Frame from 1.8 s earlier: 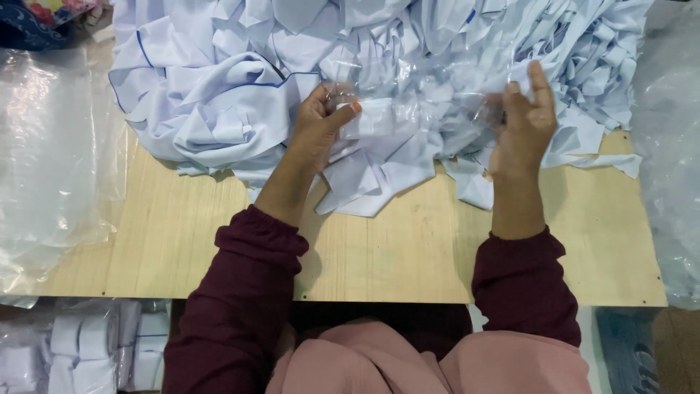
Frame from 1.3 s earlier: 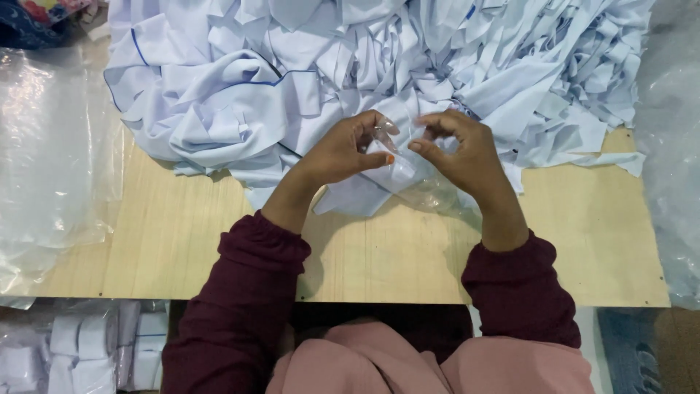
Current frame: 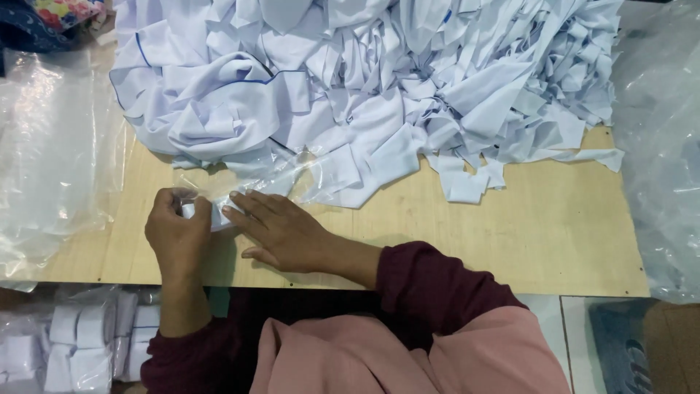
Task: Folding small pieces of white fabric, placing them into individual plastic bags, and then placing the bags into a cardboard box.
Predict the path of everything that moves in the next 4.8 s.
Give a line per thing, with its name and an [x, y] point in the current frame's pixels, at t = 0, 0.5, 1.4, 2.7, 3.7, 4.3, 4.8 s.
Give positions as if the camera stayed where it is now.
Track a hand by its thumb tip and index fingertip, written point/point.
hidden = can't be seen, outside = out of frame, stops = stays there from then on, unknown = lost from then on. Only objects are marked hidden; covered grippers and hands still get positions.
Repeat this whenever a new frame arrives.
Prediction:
white fabric piece with dark edge: hidden hidden hidden [454, 193] [365, 213] stops
left hand: [199, 202]/[189, 195] [214, 213]/[217, 206] [307, 198]/[314, 184] [368, 194]/[362, 185] [331, 169]/[325, 165] unknown
right hand: [241, 254]/[224, 209] [248, 249]/[230, 211] [290, 49]/[298, 8] [542, 196]/[539, 199] [339, 152]/[338, 150] [335, 136]/[345, 104] [379, 126]/[379, 118]

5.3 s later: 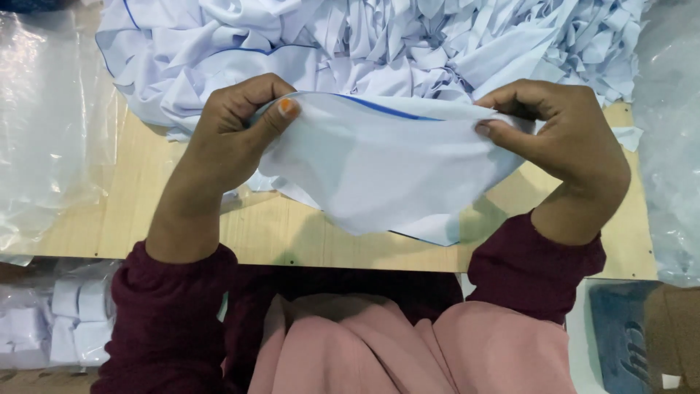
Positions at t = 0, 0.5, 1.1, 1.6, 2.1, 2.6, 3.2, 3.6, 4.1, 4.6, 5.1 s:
white fabric piece with dark edge: [421, 231] [421, 231] [421, 231] [421, 231] [421, 231] [432, 217] [493, 194] stops
white fabric piece with blue stripe: [383, 159] [374, 187] [382, 202] [391, 190] [375, 187] [360, 174] [364, 180] [375, 182] [358, 196] [363, 199] [355, 202]
left hand: [292, 102]/[296, 121] [217, 159]/[233, 174] [294, 147]/[297, 141] [383, 237]/[369, 184] [373, 234]/[354, 176] [346, 214]/[316, 178] [330, 207]/[318, 203] [253, 183]/[264, 181] [292, 196]/[276, 182] [291, 212]/[274, 183] [278, 167]/[277, 148]
right hand: [481, 123]/[482, 109] [536, 185]/[519, 185] [449, 157]/[450, 156] [523, 123]/[524, 117] [454, 101]/[447, 94] [491, 202]/[488, 197] [441, 143]/[447, 140] [486, 175]/[511, 166] [447, 218]/[453, 195] [462, 213]/[474, 195] [418, 167]/[420, 161]

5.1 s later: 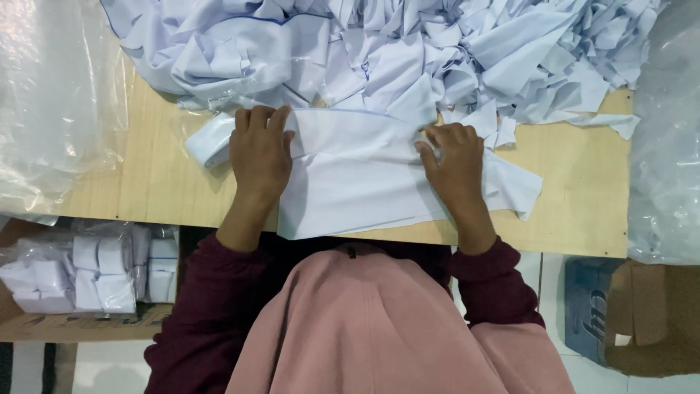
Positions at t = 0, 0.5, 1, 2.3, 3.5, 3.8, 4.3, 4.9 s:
white fabric piece with dark edge: [509, 186] [509, 186] [466, 204] [524, 160] hidden hidden hidden hidden
white fabric piece with blue stripe: [361, 172] [364, 192] [385, 191] [369, 191] [401, 169] [385, 170] [363, 172] [358, 172]
left hand: [286, 134]/[285, 114] [287, 179]/[290, 177] [291, 199]/[301, 191] [296, 170]/[301, 160] [303, 116]/[299, 107] [325, 148]/[355, 164] [335, 163]/[331, 178] [294, 161]/[291, 161]
right hand: [425, 140]/[428, 134] [436, 171]/[428, 167] [519, 184]/[532, 172] [433, 158]/[435, 142] [567, 125]/[572, 146] [480, 148]/[476, 141] [433, 174]/[433, 167] [405, 190]/[406, 182]

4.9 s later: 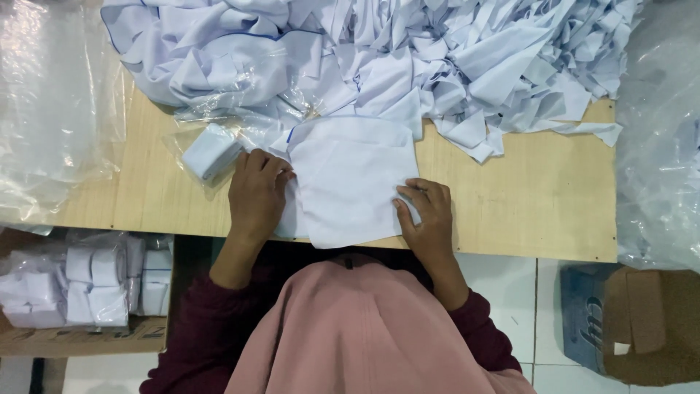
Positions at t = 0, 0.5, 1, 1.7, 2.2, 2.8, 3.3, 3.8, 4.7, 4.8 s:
white fabric piece with blue stripe: [350, 181] [336, 175] [346, 177] [370, 193] [377, 196] [380, 196] [361, 193] [358, 193] [366, 194] [365, 193]
left hand: [288, 171]/[284, 171] [230, 132]/[231, 131] [270, 108]/[250, 90] [302, 231]/[312, 210] [343, 190]/[321, 189] [336, 182]/[332, 183] [308, 173]/[305, 158] [297, 154]/[290, 139] [305, 156]/[310, 139] [306, 155]/[311, 145]
right hand: [396, 198]/[397, 190] [397, 197]/[399, 187] [405, 196]/[415, 189] [440, 204]/[441, 195] [455, 185]/[451, 178] [453, 188]/[450, 180] [434, 192]/[436, 180] [431, 174]/[433, 164] [419, 164]/[425, 159] [419, 163]/[425, 151]

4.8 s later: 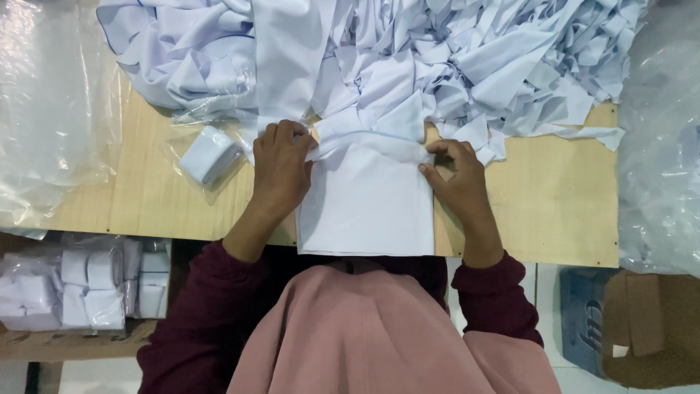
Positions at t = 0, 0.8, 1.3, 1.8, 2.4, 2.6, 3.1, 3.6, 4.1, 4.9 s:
white fabric piece with blue stripe: [365, 197] [366, 213] [369, 214] [367, 206] [366, 203] [368, 191] [370, 189] [371, 189] [372, 177] [378, 200]
left hand: [307, 158]/[311, 148] [295, 194]/[304, 193] [334, 222]/[330, 182] [307, 169]/[305, 164] [305, 229]/[301, 227] [303, 214]/[306, 212] [309, 190]/[306, 182] [315, 211]/[312, 206] [306, 179]/[307, 177] [313, 201]/[304, 199]
right hand: [421, 167]/[427, 154] [436, 201]/[432, 203] [412, 210]/[413, 178] [433, 174]/[438, 171] [425, 243]/[426, 239] [427, 216]/[429, 212] [433, 200]/[440, 193] [433, 214]/[438, 205] [437, 183]/[435, 182] [440, 186]/[441, 178]

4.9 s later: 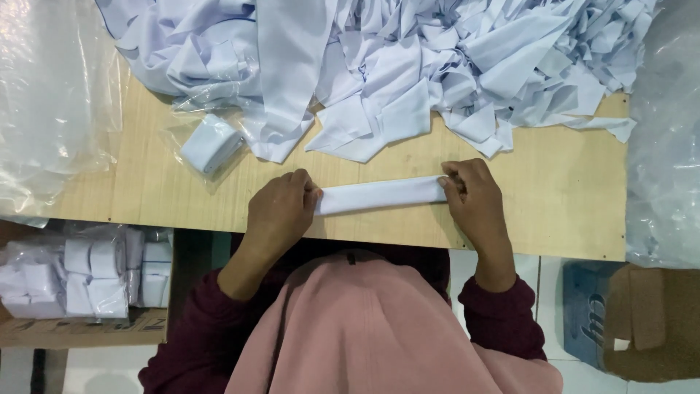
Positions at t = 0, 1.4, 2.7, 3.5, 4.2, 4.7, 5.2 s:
white fabric piece with blue stripe: [381, 194] [399, 189] [393, 178] [392, 178] [394, 174] [408, 159] [400, 170]
left hand: [315, 194]/[306, 192] [372, 187]/[365, 187] [379, 178]/[389, 185] [384, 197]/[396, 170] [371, 177]/[381, 183] [398, 156]/[393, 149] [402, 167]/[387, 147]
right hand: [443, 179]/[445, 172] [394, 196]/[392, 192] [373, 218]/[381, 201] [386, 198]/[400, 194] [376, 212]/[381, 195] [418, 151]/[426, 141] [416, 166]/[417, 164]

